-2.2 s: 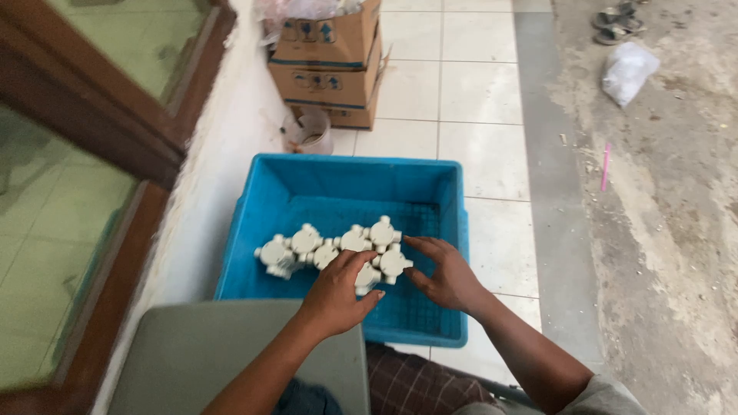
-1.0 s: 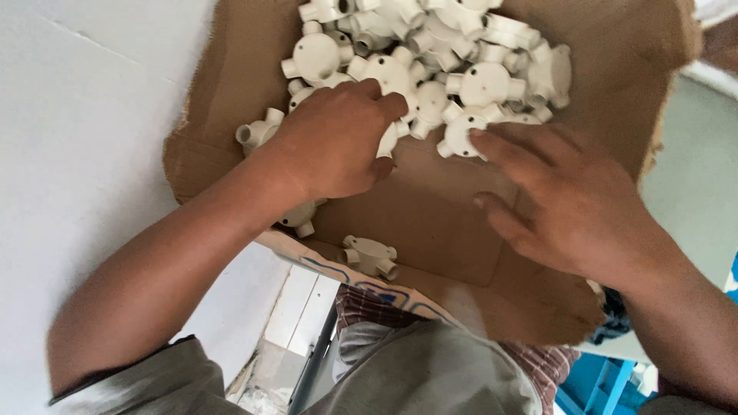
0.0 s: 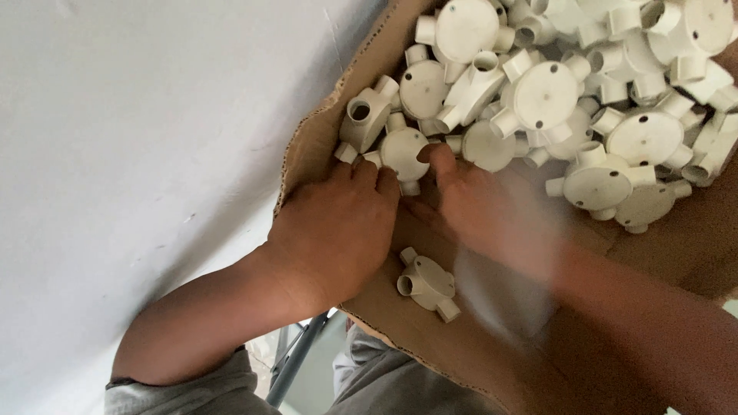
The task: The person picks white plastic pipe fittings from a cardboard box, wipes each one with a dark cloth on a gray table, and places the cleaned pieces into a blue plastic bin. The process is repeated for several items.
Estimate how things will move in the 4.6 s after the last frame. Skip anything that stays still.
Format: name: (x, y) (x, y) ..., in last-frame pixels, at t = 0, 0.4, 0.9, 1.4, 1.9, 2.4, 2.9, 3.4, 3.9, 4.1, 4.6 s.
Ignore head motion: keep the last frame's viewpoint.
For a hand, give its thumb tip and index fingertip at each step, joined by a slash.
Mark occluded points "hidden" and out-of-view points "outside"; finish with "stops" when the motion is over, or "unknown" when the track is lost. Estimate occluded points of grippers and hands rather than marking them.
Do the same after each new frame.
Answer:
white four-way pipe fitting: (405, 153) (419, 183) (414, 209) (482, 203) outside outside (637, 359) stops
dark blue cloth: (647, 393) (647, 393) (647, 393) (647, 393) (647, 393) (647, 393) (649, 389) (654, 379) (654, 366) (653, 388) (631, 374)
left hand: (371, 213)/(379, 203) (372, 217)/(386, 169) (382, 234)/(380, 177) (463, 293)/(510, 178) outside outside (646, 409)/(694, 375) (643, 406)/(683, 373) (618, 393)/(671, 368) (625, 397)/(683, 371) (635, 397)/(695, 371)
right hand: (470, 186)/(451, 175) (451, 224)/(461, 192) (455, 243)/(457, 208) (525, 259)/(533, 192) outside outside outside/(733, 403) outside/(697, 398) (665, 397)/(690, 386) outside/(686, 410) outside/(652, 402)

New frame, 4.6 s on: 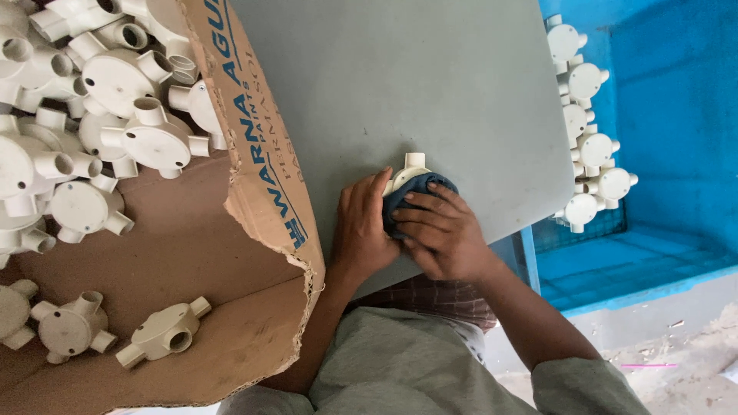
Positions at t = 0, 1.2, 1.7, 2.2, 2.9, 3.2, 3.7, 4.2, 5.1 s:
dark blue cloth: (415, 202) (436, 196) (430, 194) (426, 195) (416, 184) (427, 195) (430, 197) (435, 185) (430, 194)
left hand: (409, 226)/(390, 170) (410, 237)/(400, 190) (419, 231)/(396, 171) (425, 226)/(389, 160) (428, 221)/(394, 162) (422, 225)/(399, 164) (415, 221)/(393, 168) (422, 229)/(392, 166) (424, 229)/(383, 169)
right hand: (404, 239)/(397, 226) (428, 184)/(428, 172) (420, 185)/(421, 170) (418, 199)/(418, 187) (409, 180)/(407, 170) (420, 202)/(420, 192) (420, 198)/(422, 191) (423, 183)/(425, 176) (420, 201)/(421, 190)

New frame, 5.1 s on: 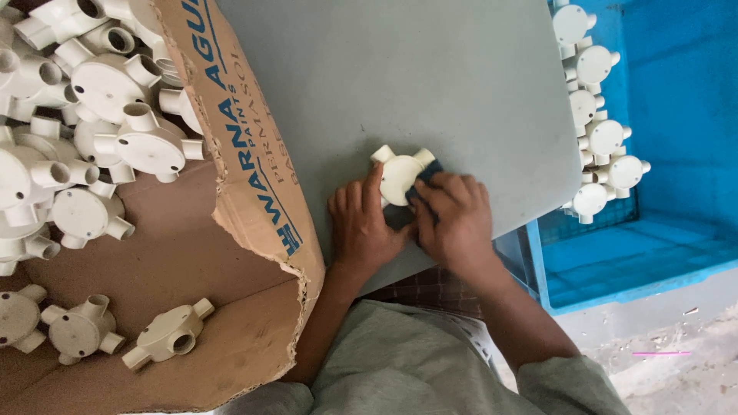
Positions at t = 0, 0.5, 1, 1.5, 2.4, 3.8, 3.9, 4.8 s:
dark blue cloth: (428, 189) (428, 195) (431, 195) (433, 197) (440, 197) (447, 203) (449, 202) (443, 211)
left hand: (422, 225)/(379, 165) (408, 210)/(393, 165) (409, 207)/(391, 162) (409, 206)/(392, 163) (417, 215)/(386, 164) (410, 212)/(388, 160) (408, 214)/(387, 161) (433, 231)/(402, 165)
right hand: (417, 198)/(417, 187) (421, 193)/(418, 176) (424, 189)/(421, 179) (427, 188)/(425, 181) (431, 170)/(430, 159) (435, 183)/(421, 152) (435, 180)/(421, 153) (429, 185)/(421, 166)

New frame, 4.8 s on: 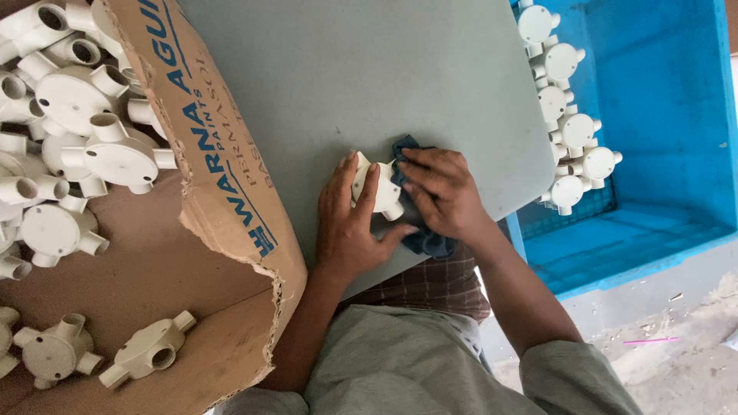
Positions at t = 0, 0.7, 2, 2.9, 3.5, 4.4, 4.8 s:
white four-way pipe fitting: (377, 187) (373, 188) (365, 170) (370, 176) (369, 174) (367, 182) (371, 185)
dark blue cloth: (422, 207) (422, 214) (415, 209) (416, 203) (414, 211) (424, 227) (426, 223)
left hand: (414, 228)/(379, 164) (396, 219)/(390, 174) (379, 205)/(382, 182) (395, 207)/(386, 166) (388, 199)/(384, 159) (386, 214)/(376, 167) (388, 215)/(378, 171)
right hand: (406, 182)/(398, 164) (402, 182)/(396, 178) (391, 183)/(395, 168) (403, 181)/(387, 151) (393, 183)/(387, 158) (399, 201)/(379, 169) (390, 192)/(391, 167)

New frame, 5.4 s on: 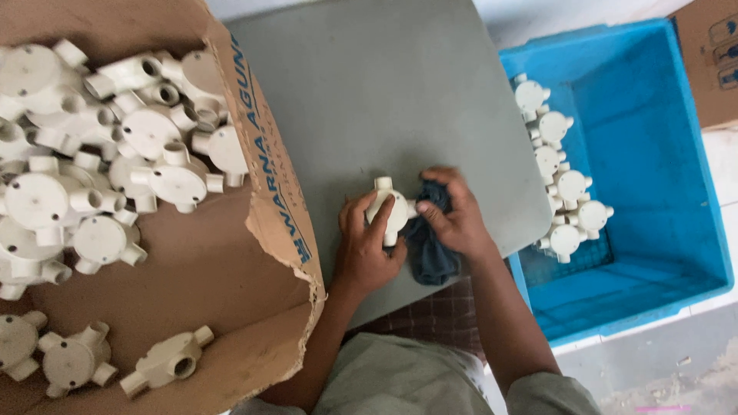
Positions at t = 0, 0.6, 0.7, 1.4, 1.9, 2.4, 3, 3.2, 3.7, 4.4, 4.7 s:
white four-way pipe fitting: (387, 211) (394, 209) (392, 209) (401, 208) (405, 208) (418, 214) (416, 209) (415, 212) (415, 211) (413, 204) (409, 210)
dark blue cloth: (431, 236) (430, 230) (428, 232) (439, 233) (427, 236) (435, 252) (436, 252) (441, 252) (448, 251) (437, 226) (435, 223)
left hand: (398, 241)/(392, 199) (413, 243)/(407, 200) (410, 238)/(402, 201) (406, 235)/(404, 204) (404, 216)/(392, 182) (416, 257)/(404, 197) (412, 252)/(399, 195) (416, 252)/(402, 195) (413, 249)/(399, 196) (417, 244)/(394, 190) (419, 246)/(395, 190)
right hand: (420, 204)/(425, 177) (414, 188)/(403, 170) (417, 198)/(401, 178) (443, 182)/(438, 171) (414, 209)/(415, 178) (419, 238)/(411, 209) (423, 239)/(410, 227) (416, 212)/(405, 200) (435, 224)/(423, 218) (432, 221)/(424, 203) (427, 226)/(418, 211)

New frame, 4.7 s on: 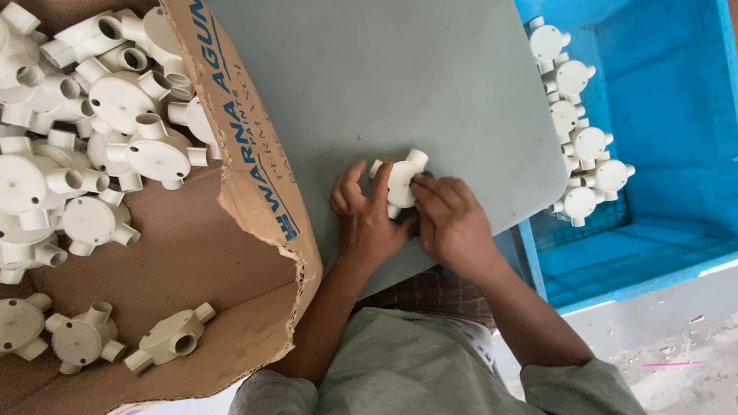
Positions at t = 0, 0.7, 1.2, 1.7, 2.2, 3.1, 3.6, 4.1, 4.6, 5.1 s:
white four-way pipe fitting: (404, 183) (394, 185) (404, 182) (402, 178) (394, 169) (472, 158) (722, 152) outside (705, 85) (630, 104)
dark blue cloth: (432, 196) (438, 202) (447, 192) (446, 176) (449, 209) (460, 211) (460, 211) (460, 211) (460, 211) hidden
left hand: (416, 221)/(387, 163) (416, 216)/(397, 154) (418, 221)/(381, 164) (410, 220)/(386, 163) (413, 205)/(371, 158) (474, 206)/(442, 143) (671, 202)/(726, 121) (679, 191)/outside (680, 90)/(712, 64) (616, 112)/(620, 103)
right hand: (422, 201)/(411, 185) (411, 214)/(396, 195) (425, 195)/(414, 177) (424, 182)/(408, 167) (440, 188)/(433, 169) (491, 208)/(523, 139) (702, 209)/outside outside (706, 116)/(719, 104) (659, 104)/(640, 103)

